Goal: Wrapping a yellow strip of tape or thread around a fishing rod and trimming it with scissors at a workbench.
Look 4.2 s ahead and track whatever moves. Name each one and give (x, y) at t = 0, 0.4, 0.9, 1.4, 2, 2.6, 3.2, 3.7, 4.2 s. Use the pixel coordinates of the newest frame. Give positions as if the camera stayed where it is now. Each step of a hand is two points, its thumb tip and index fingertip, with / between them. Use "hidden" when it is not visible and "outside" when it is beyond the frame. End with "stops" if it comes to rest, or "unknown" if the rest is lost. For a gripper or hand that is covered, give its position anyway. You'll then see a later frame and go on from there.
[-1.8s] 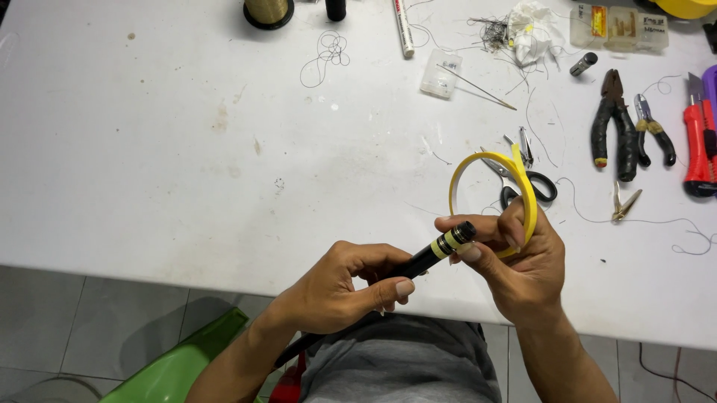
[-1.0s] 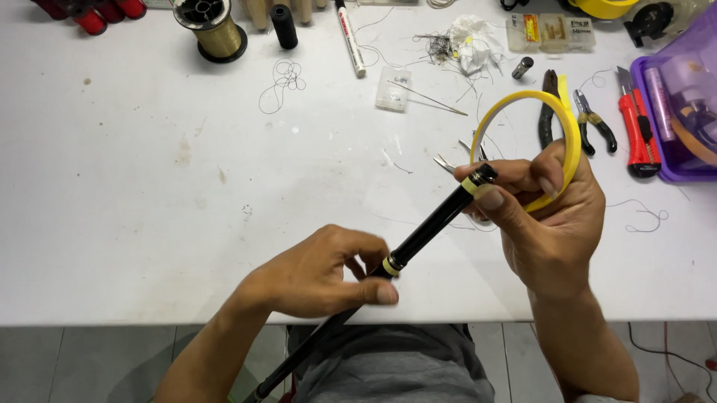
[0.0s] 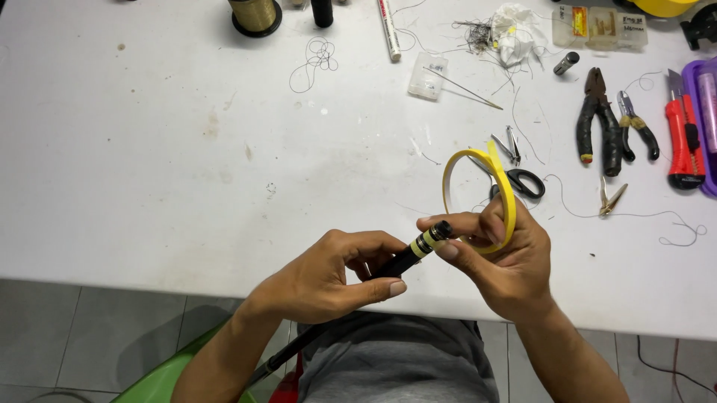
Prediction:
black telescopic fishing rod: (390, 269) (389, 272) (390, 273) (394, 277) (437, 233) (423, 240) (443, 246) (425, 234) (412, 197)
thin yellow tape roll: (479, 201) (478, 201) (481, 198) (528, 176) (563, 191) (524, 247) (569, 188) (537, 165) (625, 122)
left hand: (405, 287)/(416, 265) (404, 290)/(415, 267) (403, 291)/(416, 271) (416, 300)/(404, 285) (477, 234)/(486, 223) (466, 222)/(463, 182) (486, 235)/(473, 188) (458, 231)/(458, 227) (429, 204)/(420, 212)
right hand: (444, 243)/(495, 241) (445, 242)/(496, 237) (448, 242)/(496, 236) (491, 219)/(547, 213) (656, 220)/(577, 238) (564, 277)/(540, 267) (527, 214)/(567, 219) (544, 186)/(540, 195) (605, 132)/(610, 121)

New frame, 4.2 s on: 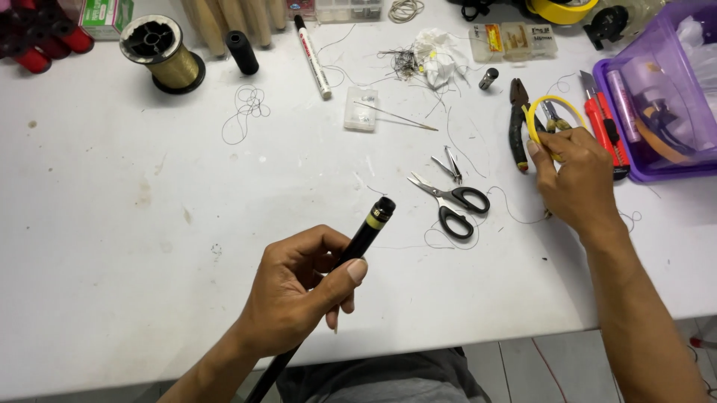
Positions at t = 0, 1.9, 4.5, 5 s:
black telescopic fishing rod: (345, 260) (301, 250) (316, 244) (317, 244)
left hand: (362, 266)/(357, 273) (311, 279)/(316, 266) (320, 256)/(325, 248) (323, 256)/(327, 249)
right hand: (534, 146)/(536, 134) (715, 138)/(713, 146) unknown

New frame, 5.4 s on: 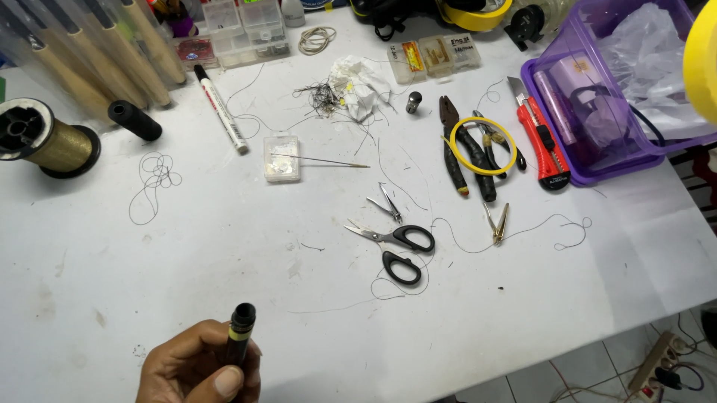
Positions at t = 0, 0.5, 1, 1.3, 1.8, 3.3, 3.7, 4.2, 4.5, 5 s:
black telescopic fishing rod: (235, 351) outside outside outside outside outside outside outside outside outside
wide yellow tape roll: hidden (367, 272) (289, 289) (283, 322) (242, 326) (305, 329) (285, 327) (280, 321) (275, 322) (287, 348)
left hand: (241, 371)/(247, 352) (247, 376)/(255, 367) (210, 392)/(234, 375) (210, 389)/(261, 353) outside outside/(251, 402) outside outside outside outside

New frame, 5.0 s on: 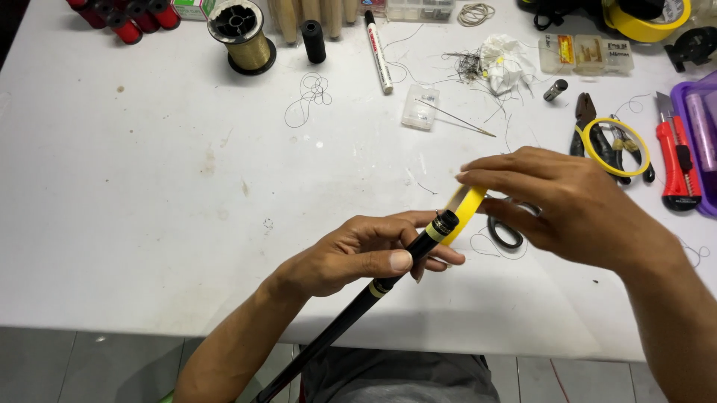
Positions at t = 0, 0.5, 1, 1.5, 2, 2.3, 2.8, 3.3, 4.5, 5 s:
black telescopic fishing rod: (360, 306) (344, 286) (343, 286) (345, 287) (349, 288) (347, 289) (347, 291) (345, 294) (408, 282) (414, 287)
wide yellow tape roll: (463, 213) (434, 208) (413, 214) (412, 214) (414, 220) (418, 225) (422, 227) (430, 241) (513, 285) (514, 281)
left hand: (408, 258)/(410, 275) (393, 222)/(401, 235) (392, 224)/(402, 241) (395, 228)/(424, 237) (400, 231)/(418, 246) (399, 231)/(441, 232) (394, 227)/(411, 249) (393, 232)/(426, 252) (449, 262)/(452, 226) (445, 268)/(473, 253)
right hand: (482, 209)/(464, 178) (436, 256)/(455, 237) (458, 244)/(467, 230) (463, 242)/(460, 236) (466, 241)/(461, 242) (474, 251)/(476, 249) (462, 256)/(464, 259) (483, 304)/(500, 279) (533, 300)/(524, 279) (524, 293)/(516, 269)

